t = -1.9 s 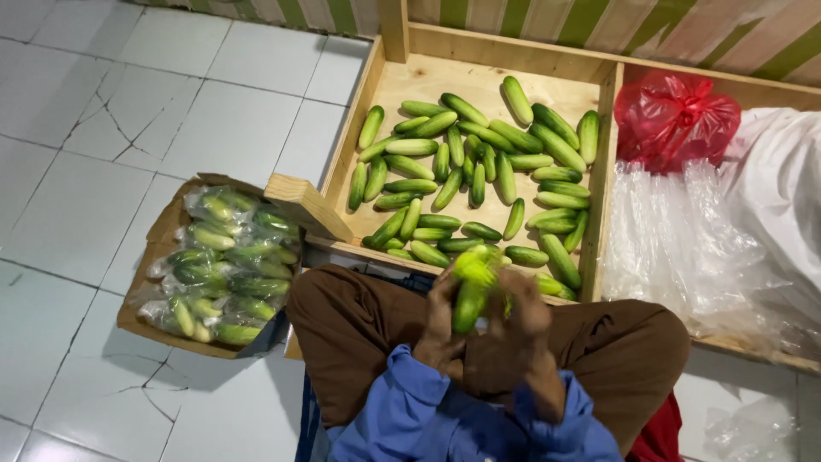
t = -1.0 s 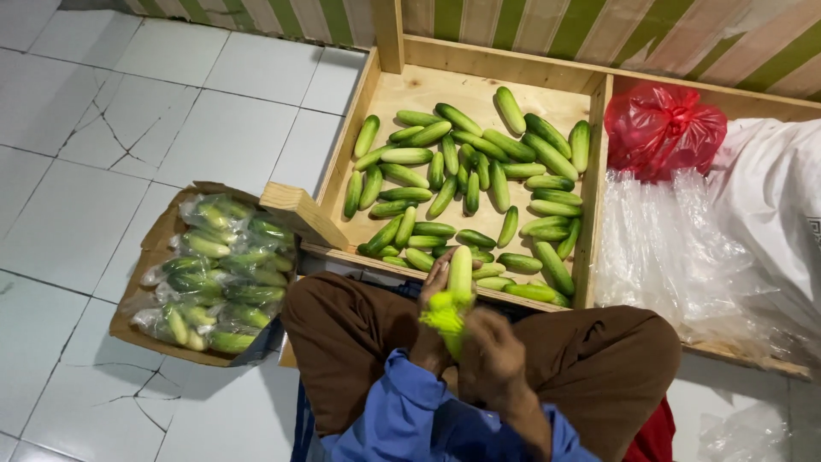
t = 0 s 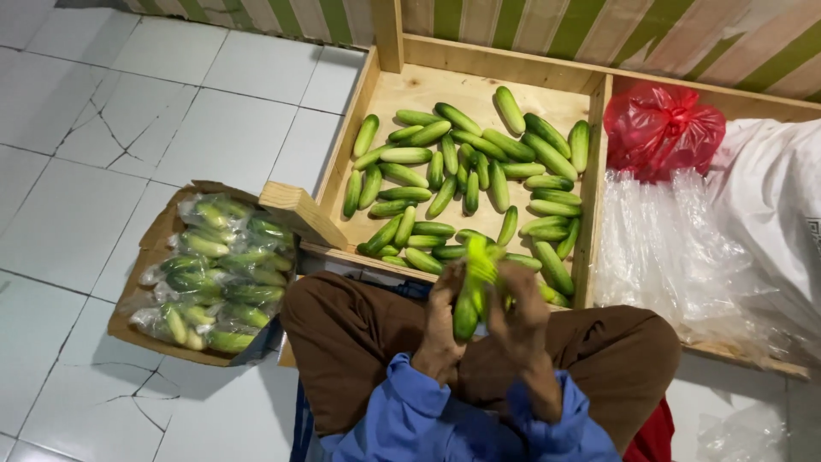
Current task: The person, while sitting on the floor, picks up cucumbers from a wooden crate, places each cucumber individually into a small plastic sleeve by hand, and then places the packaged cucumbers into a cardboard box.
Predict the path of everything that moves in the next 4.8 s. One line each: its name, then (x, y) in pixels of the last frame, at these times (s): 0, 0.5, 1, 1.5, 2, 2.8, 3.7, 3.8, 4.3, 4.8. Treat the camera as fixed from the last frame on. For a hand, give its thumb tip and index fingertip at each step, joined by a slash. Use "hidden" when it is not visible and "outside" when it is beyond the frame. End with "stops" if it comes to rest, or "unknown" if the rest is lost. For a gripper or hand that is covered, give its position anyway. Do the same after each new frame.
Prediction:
light green cucumber: (467, 308) (472, 308) (470, 309) (482, 298) (464, 263) (521, 258) (602, 259) (602, 262) (605, 263) (565, 250)
neon yellow-green cloth: (481, 263) (489, 257) (480, 272) (497, 248) (478, 319) (470, 313) stops
small clear plastic sleeve: hidden hidden hidden hidden hidden hidden hidden hidden (687, 204) (598, 214)
left hand: (463, 269)/(470, 258) (475, 273)/(475, 260) (468, 271)/(475, 267) (483, 269)/(488, 261) (447, 240)/(459, 240) (523, 255)/(524, 246) (621, 254)/(610, 257) (615, 254)/(605, 257) (617, 253)/(606, 258) (531, 222)/(565, 233)
right hand: (494, 282)/(499, 272) (502, 265)/(506, 254) (491, 282)/(495, 270) (508, 259)/(517, 245) (477, 315)/(476, 300) (516, 283)/(527, 278) (627, 239)/(621, 233) (629, 242)/(623, 235) (684, 220)/(694, 211) (642, 221)/(640, 215)

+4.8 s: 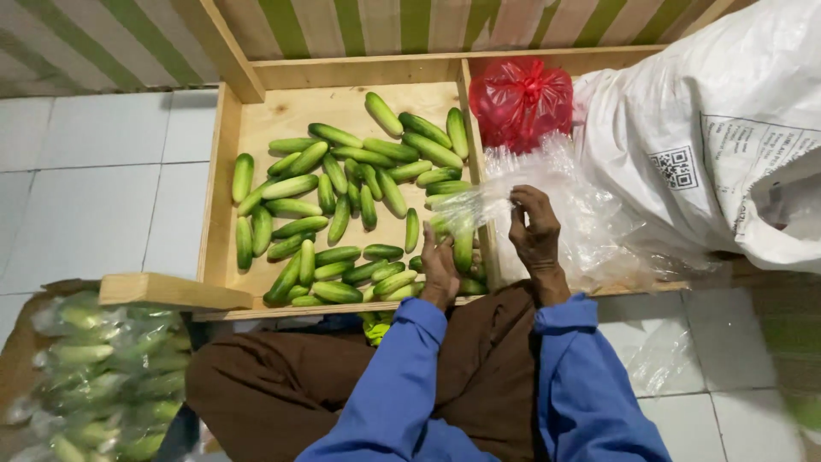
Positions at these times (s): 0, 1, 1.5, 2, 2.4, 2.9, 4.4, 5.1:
light green cucumber: (463, 244) (368, 274) (399, 265) (401, 260) (407, 256) (405, 251) (386, 287) (393, 274)
small clear plastic sleeve: (477, 205) (351, 254) (366, 262) (365, 265) (360, 260) (363, 253) (360, 271) (376, 269)
left hand: (423, 227)/(460, 227) (354, 273)/(372, 284) (359, 276)/(357, 279) (376, 275)/(364, 279) (386, 281)/(377, 275) (361, 279)/(365, 273) (350, 268)/(349, 255) (398, 261)/(398, 255)
right hand: (517, 201)/(512, 198) (369, 296)/(373, 275) (391, 278)/(398, 258) (387, 282)/(396, 268) (396, 275)/(405, 266) (391, 274)/(401, 266) (397, 305)/(397, 277) (410, 284)/(406, 264)

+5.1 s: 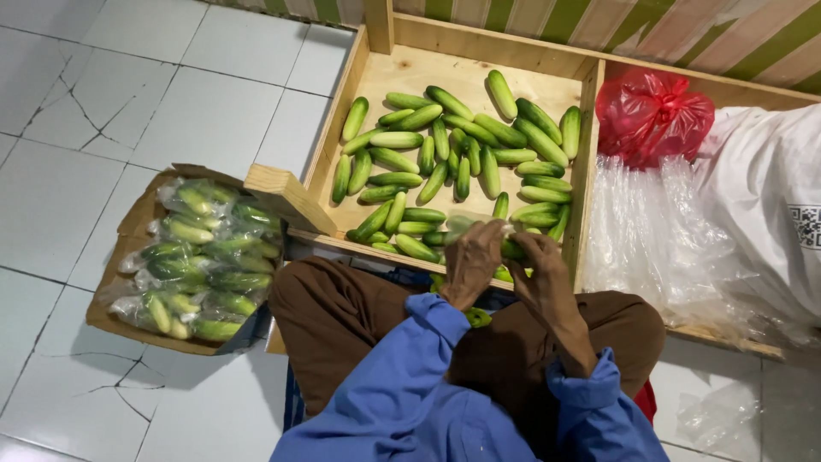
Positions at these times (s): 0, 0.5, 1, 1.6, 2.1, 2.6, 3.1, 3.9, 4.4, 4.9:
light green cucumber: (495, 243) (475, 236) (466, 240) (473, 239) (466, 235) (461, 234) (462, 231) (457, 230) (452, 235) (455, 247)
small clear plastic sleeve: (480, 234) (475, 232) (470, 236) (474, 237) (466, 232) (463, 231) (463, 228) (457, 228) (453, 232) (455, 244)
left hand: (505, 231)/(505, 227) (478, 224)/(487, 226) (465, 229)/(464, 223) (465, 229)/(464, 223) (457, 223)/(452, 220) (454, 217)/(451, 215) (456, 220)/(453, 217) (453, 211)/(445, 209) (461, 217)/(453, 215) (458, 223)/(459, 213)
right hand: (509, 257)/(512, 236) (488, 262)/(488, 253) (492, 253)/(490, 253) (499, 232)/(503, 233) (484, 229)/(486, 222) (473, 236)/(483, 212) (491, 214)/(486, 208) (474, 223)/(476, 215) (460, 231)/(467, 208) (469, 233)/(473, 221)

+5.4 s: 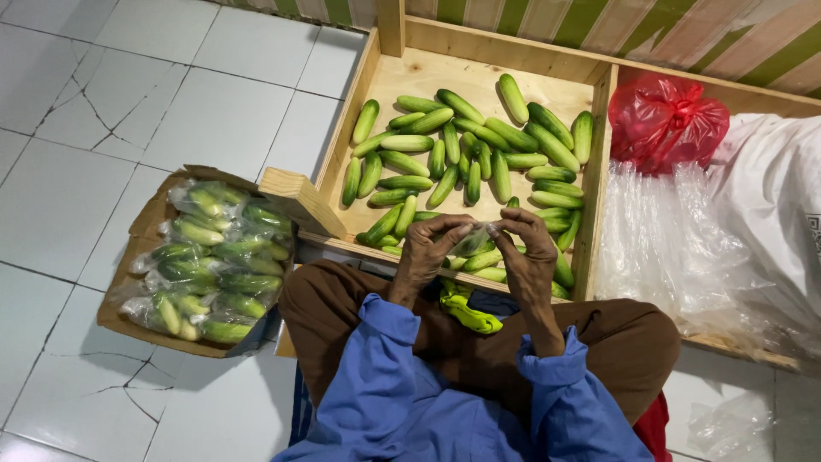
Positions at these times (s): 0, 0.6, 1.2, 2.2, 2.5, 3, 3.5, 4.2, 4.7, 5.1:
light green cucumber: (471, 245) (475, 247) hidden (462, 255) (462, 228) (452, 253) (461, 253) (453, 266) hidden hidden
small clear plastic sleeve: (473, 240) (480, 240) (484, 230) (463, 252) (466, 225) (455, 252) (461, 249) (447, 255) (436, 251) (442, 247)
left hand: (469, 228)/(473, 222) (478, 229)/(483, 222) (487, 224)/(492, 219) (489, 228)/(479, 206) (434, 209)/(463, 239) (466, 243)/(463, 245) (441, 245)/(448, 236) (442, 243)/(442, 235) (432, 243)/(435, 237) (438, 238)/(441, 235)
right hand: (490, 229)/(496, 222) (493, 226)/(497, 222) (487, 232)/(496, 220) (487, 236)/(492, 227) (490, 230)/(497, 221) (470, 277)/(467, 275) (463, 256)/(461, 255) (453, 240)/(454, 237) (439, 239)/(441, 234) (448, 245)/(441, 233)

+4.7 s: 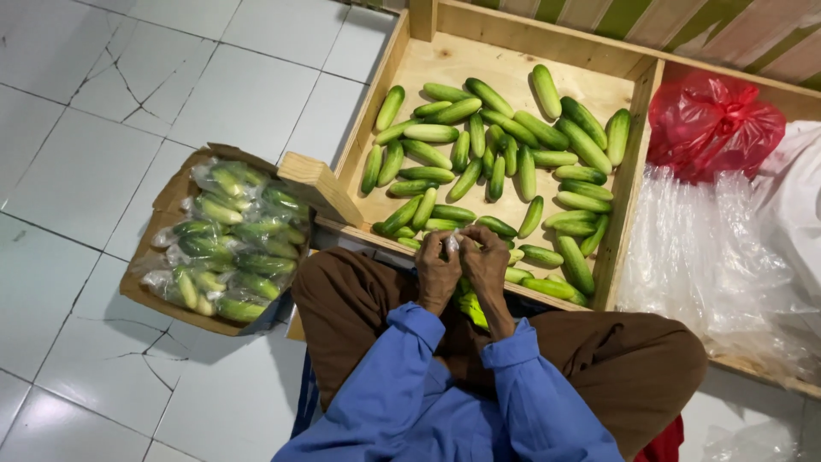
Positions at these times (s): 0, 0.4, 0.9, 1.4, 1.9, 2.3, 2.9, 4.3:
light green cucumber: hidden hidden hidden hidden hidden (484, 264) (478, 254) (494, 246)
small clear plastic sleeve: (453, 246) (459, 243) (469, 235) (486, 227) (488, 243) (484, 250) (480, 247) (495, 240)
left hand: (449, 238)/(453, 232) (456, 234)/(459, 230) (466, 228)/(466, 226) (487, 221)/(486, 219) (483, 237)/(483, 235) (477, 240)/(479, 232) (479, 242)/(477, 232) (491, 218)/(493, 214)
right hand: (457, 235)/(459, 229) (465, 242)/(460, 229) (475, 235)/(474, 224) (496, 225)/(495, 214) (492, 237)/(494, 227) (485, 233)/(490, 228) (496, 244)/(499, 242) (501, 222)/(512, 209)

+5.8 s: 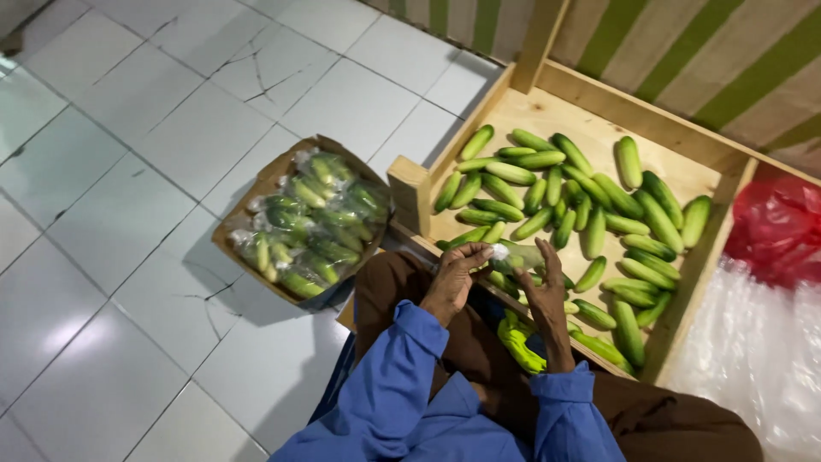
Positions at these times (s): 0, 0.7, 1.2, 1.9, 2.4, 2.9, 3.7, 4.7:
light green cucumber: (520, 257) (366, 227) (346, 214) (343, 207) (344, 206) (351, 204) stops
small clear plastic sleeve: (517, 257) (368, 224) (345, 210) (342, 203) (343, 202) (349, 201) stops
left hand: (495, 249)/(493, 249) (335, 207)/(336, 215) (329, 199)/(326, 206) (324, 197)/(325, 202) (343, 200)/(335, 200) (350, 195)/(335, 198) (362, 216)/(347, 208) (463, 247)/(463, 233)
right hand: (515, 269)/(537, 240) (380, 244)/(400, 213) (354, 228)/(363, 202) (363, 222)/(360, 212) (363, 224)/(359, 217) (366, 225)/(354, 214) (372, 234)/(375, 233) (457, 283)/(456, 278)

